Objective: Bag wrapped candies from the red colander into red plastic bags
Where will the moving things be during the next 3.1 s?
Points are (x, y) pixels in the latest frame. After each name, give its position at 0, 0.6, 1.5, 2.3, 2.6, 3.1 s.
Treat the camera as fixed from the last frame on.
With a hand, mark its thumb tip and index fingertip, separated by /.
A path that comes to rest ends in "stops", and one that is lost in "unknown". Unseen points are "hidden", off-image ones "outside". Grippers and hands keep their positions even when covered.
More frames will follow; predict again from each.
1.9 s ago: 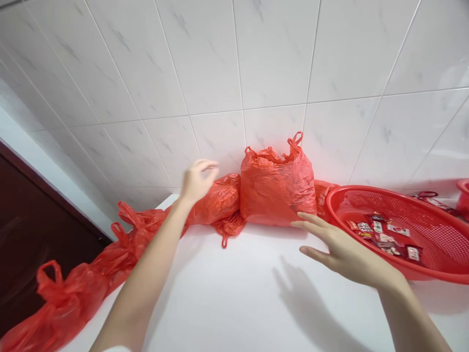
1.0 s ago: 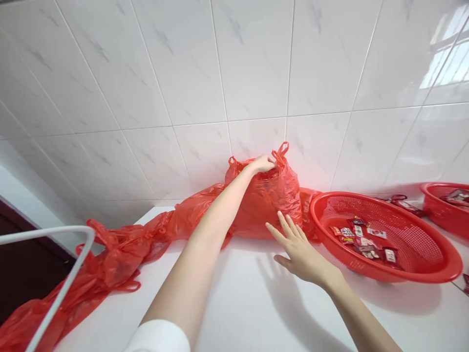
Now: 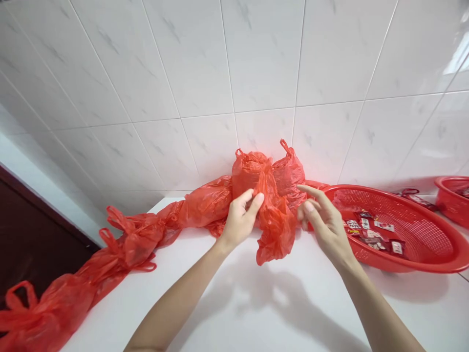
small red plastic bag: (275, 223) (252, 221) (255, 248) (263, 236) (261, 245) (260, 257)
left hand: (266, 194)/(256, 209) (218, 208)/(221, 211) (270, 264)/(287, 263) (258, 244)/(267, 250) (255, 267)/(255, 259) (231, 284)/(230, 280)
right hand: (303, 201)/(293, 189) (285, 231)/(292, 238) (281, 234)/(271, 212) (282, 236)/(270, 214) (277, 239)/(273, 217) (290, 244)/(271, 223)

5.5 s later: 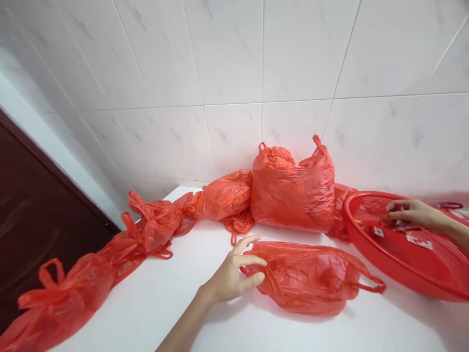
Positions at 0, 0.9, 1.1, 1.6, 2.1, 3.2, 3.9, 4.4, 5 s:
small red plastic bag: (306, 279) (312, 280) (308, 278) (295, 276) (294, 273) (297, 279) (297, 279) (302, 268) (333, 302)
handful of wrapped candies: (394, 220) (380, 228) (394, 199) (293, 269) hidden (292, 263) (291, 269) (294, 263) hidden
left hand: (261, 277)/(267, 268) (258, 267)/(265, 260) (259, 265)/(266, 248) (255, 267)/(264, 238) (253, 264)/(262, 236) (292, 264)/(287, 247) (257, 252)/(263, 247) (252, 246)/(256, 241) (336, 220)/(331, 184)
right hand: (374, 201)/(381, 205) (371, 224)/(373, 224) (375, 201)/(378, 199) (302, 261)/(281, 258) unknown

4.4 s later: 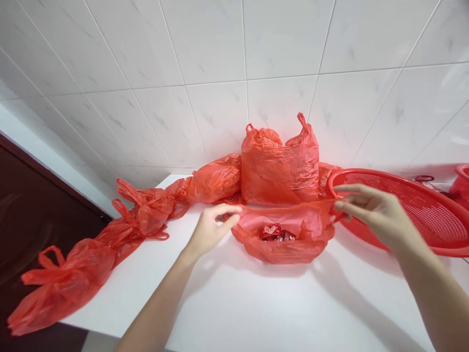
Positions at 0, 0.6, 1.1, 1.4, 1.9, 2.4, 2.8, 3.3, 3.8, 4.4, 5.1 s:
small red plastic bag: (283, 235) (288, 242) (282, 214) (286, 209) (291, 232) (287, 231) (290, 230) (290, 231) (290, 223) (276, 207) (271, 216)
left hand: (240, 221)/(244, 217) (306, 186)/(304, 156) (282, 163)/(281, 145) (265, 174)/(269, 149) (280, 191)/(283, 195) (282, 191)/(281, 181) (285, 216)/(297, 220) (284, 201)/(286, 198) (294, 186)/(300, 198) (265, 171)/(260, 175) (270, 175)/(268, 175)
right hand: (330, 209)/(328, 199) (308, 171)/(296, 156) (293, 182)/(286, 188) (300, 175)/(293, 184) (288, 210)/(281, 210) (276, 196)/(290, 213) (287, 188)/(285, 206) (286, 191)/(281, 210) (299, 191)/(285, 177) (301, 201)/(288, 198) (290, 199)/(288, 210)

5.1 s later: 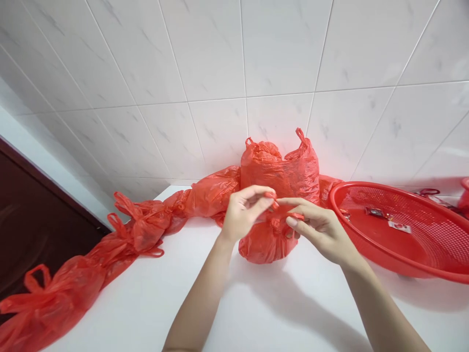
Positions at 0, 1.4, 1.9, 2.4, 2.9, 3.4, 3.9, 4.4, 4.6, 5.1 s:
small red plastic bag: (268, 238) (78, 264) (118, 243) stops
small red plastic bag: hidden hidden hidden hidden (269, 156) (273, 100) (285, 204) (284, 203) (286, 204) (289, 244)
left hand: (267, 193)/(266, 192) (101, 216)/(88, 235) unknown
right hand: (288, 219)/(287, 230) (315, 223)/(307, 221) (313, 217)/(304, 213) (311, 221)/(302, 216) (299, 251)/(286, 224) (299, 229)/(290, 201) (294, 220)/(305, 177) (338, 187)/(337, 192) (330, 188)/(328, 191) (305, 220)/(303, 206)

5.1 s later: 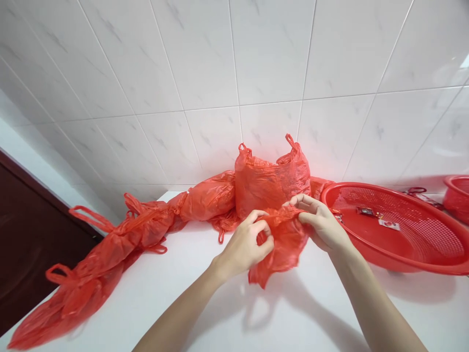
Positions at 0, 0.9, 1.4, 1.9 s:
small red plastic bag: (281, 242) (266, 260) (271, 256) (272, 258)
left hand: (270, 235)/(274, 239) (247, 249)/(255, 224) (240, 230)/(251, 219) (251, 261)/(244, 263)
right hand: (294, 219)/(293, 206) (281, 253)/(277, 265) (303, 271)/(294, 278) (297, 269)/(302, 278)

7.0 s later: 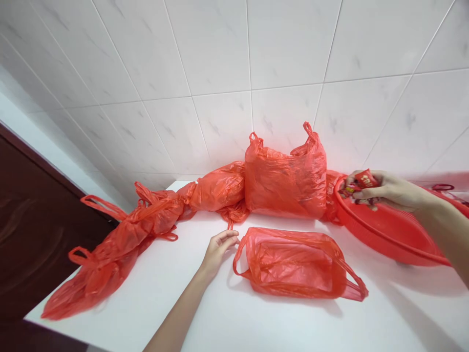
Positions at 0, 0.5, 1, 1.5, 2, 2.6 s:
handful of wrapped candies: (362, 186) (283, 258) (283, 264) (287, 260) stops
left hand: (238, 238)/(238, 237) (236, 240)/(236, 238) (236, 238)/(237, 237) (280, 255)/(284, 255) (280, 251)/(288, 237) (296, 264)/(292, 247)
right hand: (345, 201)/(341, 192) (299, 256)/(292, 264) (317, 264)/(301, 257) (304, 273)/(287, 264) (298, 267)/(291, 259) (289, 269)/(290, 280)

